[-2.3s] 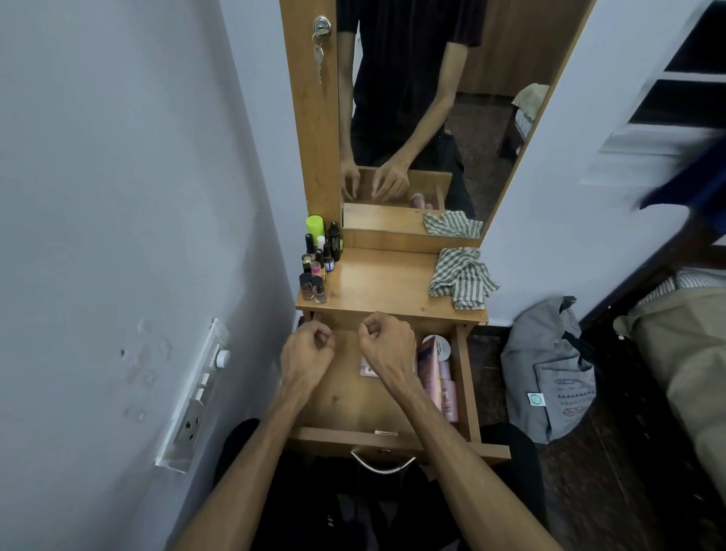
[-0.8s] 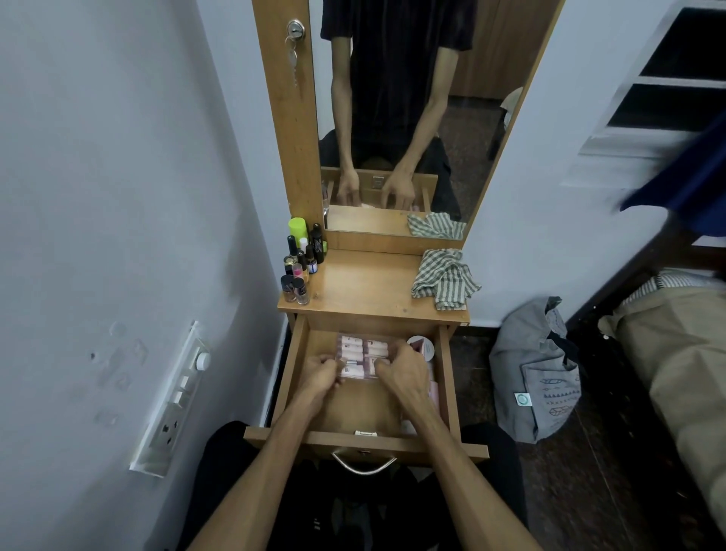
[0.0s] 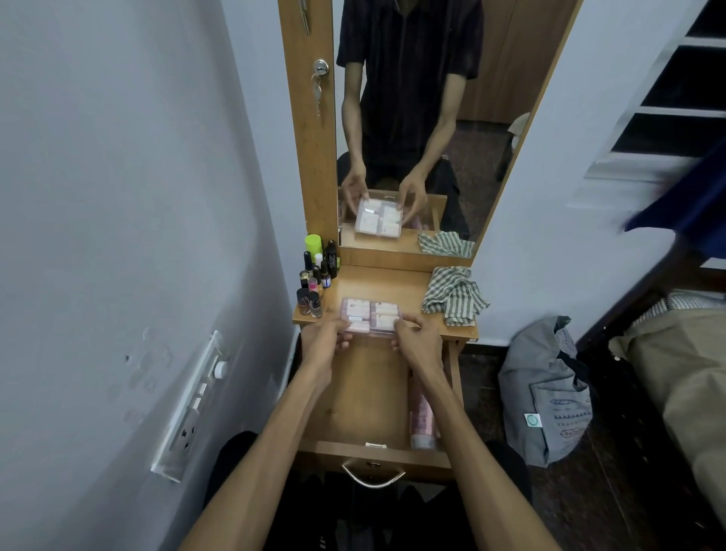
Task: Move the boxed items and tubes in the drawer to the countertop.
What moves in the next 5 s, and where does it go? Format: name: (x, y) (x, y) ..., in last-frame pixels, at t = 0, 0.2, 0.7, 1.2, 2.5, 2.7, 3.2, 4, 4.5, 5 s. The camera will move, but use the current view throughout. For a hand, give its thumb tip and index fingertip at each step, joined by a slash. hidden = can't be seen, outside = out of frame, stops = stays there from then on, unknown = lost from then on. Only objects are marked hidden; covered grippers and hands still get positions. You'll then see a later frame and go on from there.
clear plastic box with pink contents: (370, 317) (370, 301) (365, 291) (364, 280) stops
pink tube with white cap: (421, 418) (421, 418) (421, 418) (421, 418) (436, 396) (432, 394) (421, 337) (417, 288) (421, 291) (414, 294)
left hand: (347, 327)/(347, 320) (356, 325)/(345, 311) (373, 308)/(359, 296) (372, 298)/(361, 286) (414, 412)/(415, 412) (418, 406)/(409, 396) (402, 366)/(399, 352) (412, 314)/(404, 306) (420, 311)/(415, 311) (421, 373)/(423, 373)
right hand: (399, 321)/(399, 317) (385, 313)/(398, 304) (364, 308)/(385, 296) (371, 300)/(385, 286) (414, 384)/(425, 384) (412, 380)/(417, 382) (416, 321)/(418, 332) (415, 299)/(416, 295) (425, 300)/(425, 298) (441, 364)/(437, 359)

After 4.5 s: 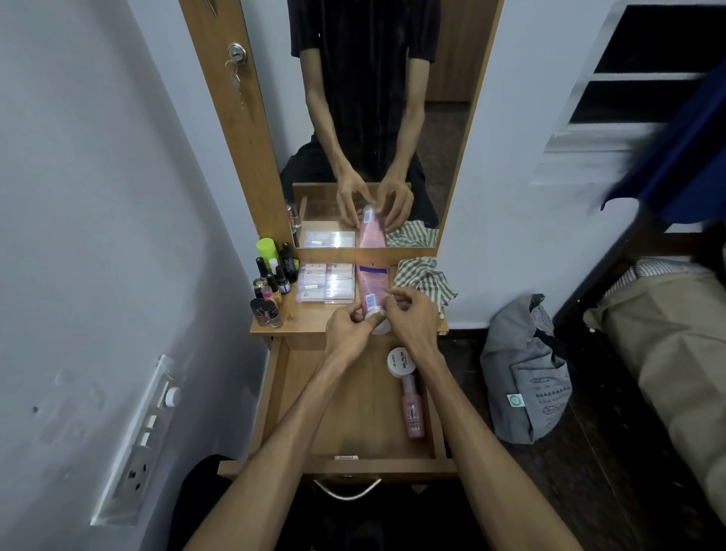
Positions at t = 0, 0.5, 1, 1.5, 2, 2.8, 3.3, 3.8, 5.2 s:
small pink bottle: (412, 409) (412, 409) (408, 417) (403, 425) (352, 362) (312, 315) stops
round white jar: (400, 361) (400, 361) (400, 361) (400, 361) (400, 361) (400, 361) (400, 361) (400, 361) (389, 374)
left hand: (383, 310)/(377, 311) (390, 375)/(392, 374) (411, 411)/(399, 413) (394, 415)/(395, 416) (353, 379)/(348, 368) (312, 322)/(304, 313) (317, 327)/(288, 308) (331, 356)/(331, 343) (385, 382)/(391, 378)
right hand: (388, 298)/(388, 295) (410, 363)/(406, 357) (403, 372)/(404, 364) (392, 383)/(399, 372) (366, 338)/(375, 330) (338, 320)/(340, 301) (343, 316)/(342, 301) (402, 330)/(400, 327) (383, 383)/(394, 365)

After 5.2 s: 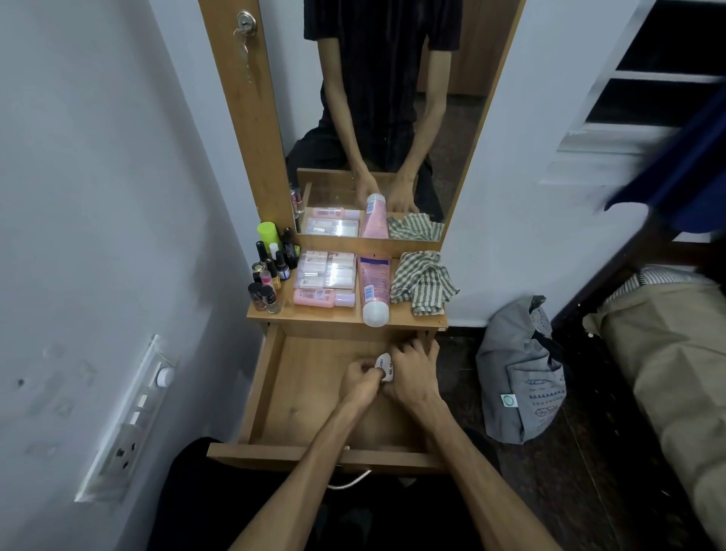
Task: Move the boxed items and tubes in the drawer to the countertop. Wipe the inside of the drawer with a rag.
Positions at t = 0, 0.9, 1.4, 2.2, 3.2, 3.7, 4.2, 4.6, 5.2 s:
round white jar: (385, 367) (337, 313) (331, 266) stops
green and white checked rag: (423, 281) (423, 281) (423, 281) (423, 281) (419, 271) (420, 292) (372, 393) (362, 383) (373, 375)
left hand: (380, 374)/(387, 371) (316, 318)/(321, 307) (322, 275)/(323, 268) (327, 277)/(333, 272) (380, 291)/(391, 287) (404, 277)/(397, 261) (374, 367)/(380, 361) (365, 382)/(354, 358) (365, 379)/(366, 356)
right hand: (378, 375)/(390, 359) (312, 332)/(335, 305) (323, 274)/(340, 278) (379, 261)/(383, 258) (432, 253)/(435, 250) (430, 265)/(434, 259) (373, 365)/(375, 364) (373, 379)/(381, 368) (374, 369)/(384, 360)

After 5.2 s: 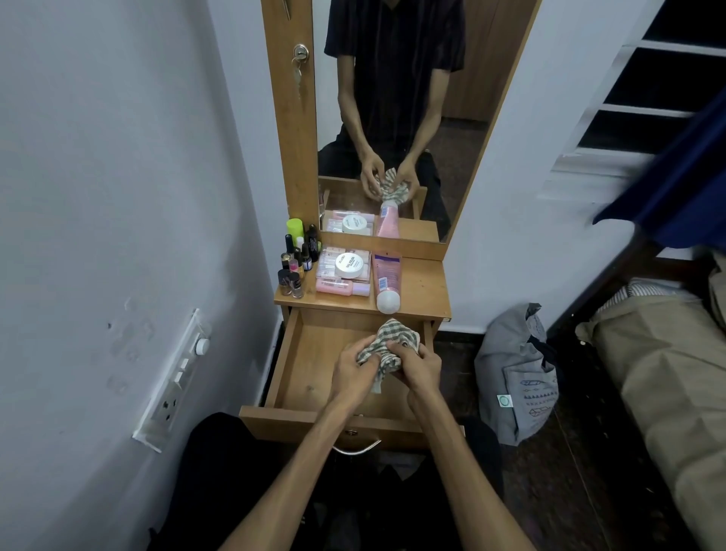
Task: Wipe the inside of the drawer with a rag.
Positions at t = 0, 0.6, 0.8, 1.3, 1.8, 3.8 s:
green and white checked rag: (389, 345) (400, 344) (399, 346) (399, 349) (404, 347) hidden
left hand: (379, 354)/(380, 336) (394, 358)/(385, 342) (400, 366)/(385, 345) (391, 368)/(387, 347) (362, 380)/(351, 363) (344, 398)/(340, 356)
right hand: (387, 347)/(395, 341) (403, 343)/(411, 342) (399, 345)/(408, 344) (404, 347)/(411, 343) (409, 345)/(419, 341) unknown

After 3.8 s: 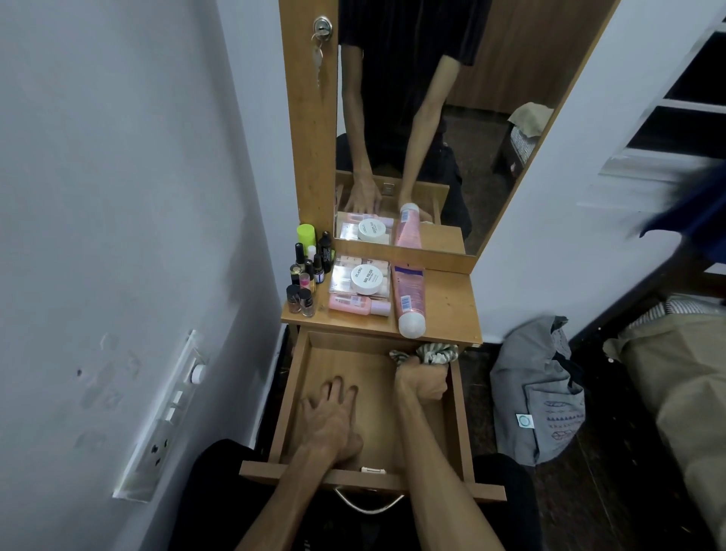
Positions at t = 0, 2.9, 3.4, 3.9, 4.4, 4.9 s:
green and white checked rag: hidden hidden hidden (398, 456) (429, 457) (439, 361)
left hand: (359, 433)/(354, 382) (314, 433)/(303, 426) (313, 433)/(300, 431) (376, 451)/(368, 455) (412, 453)/(405, 452) (414, 387)/(403, 367)

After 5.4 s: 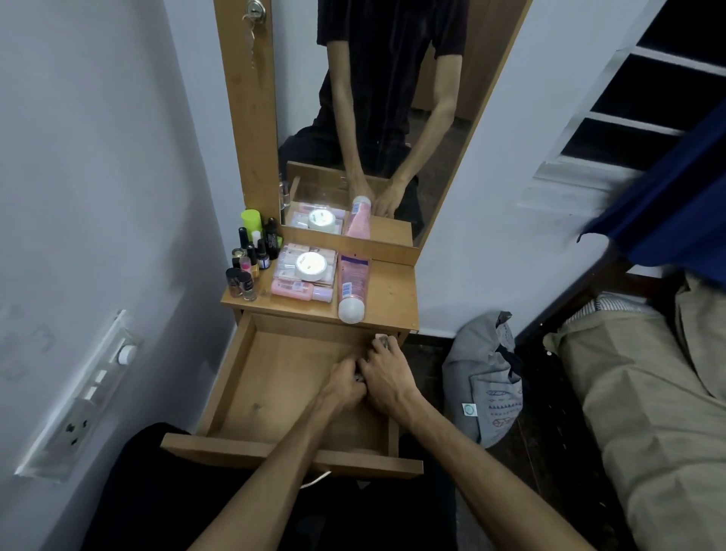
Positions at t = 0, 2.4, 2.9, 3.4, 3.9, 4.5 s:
green and white checked rag: (378, 347) (282, 386) (296, 402) (312, 420) (269, 426) (252, 346)
left hand: (362, 380)/(362, 370) (282, 399)/(279, 390) (350, 403)/(345, 394) (297, 396)/(306, 390) (254, 406)/(241, 410) (226, 343)/(237, 332)
right hand: (367, 378)/(373, 369) (288, 386)/(290, 379) unknown

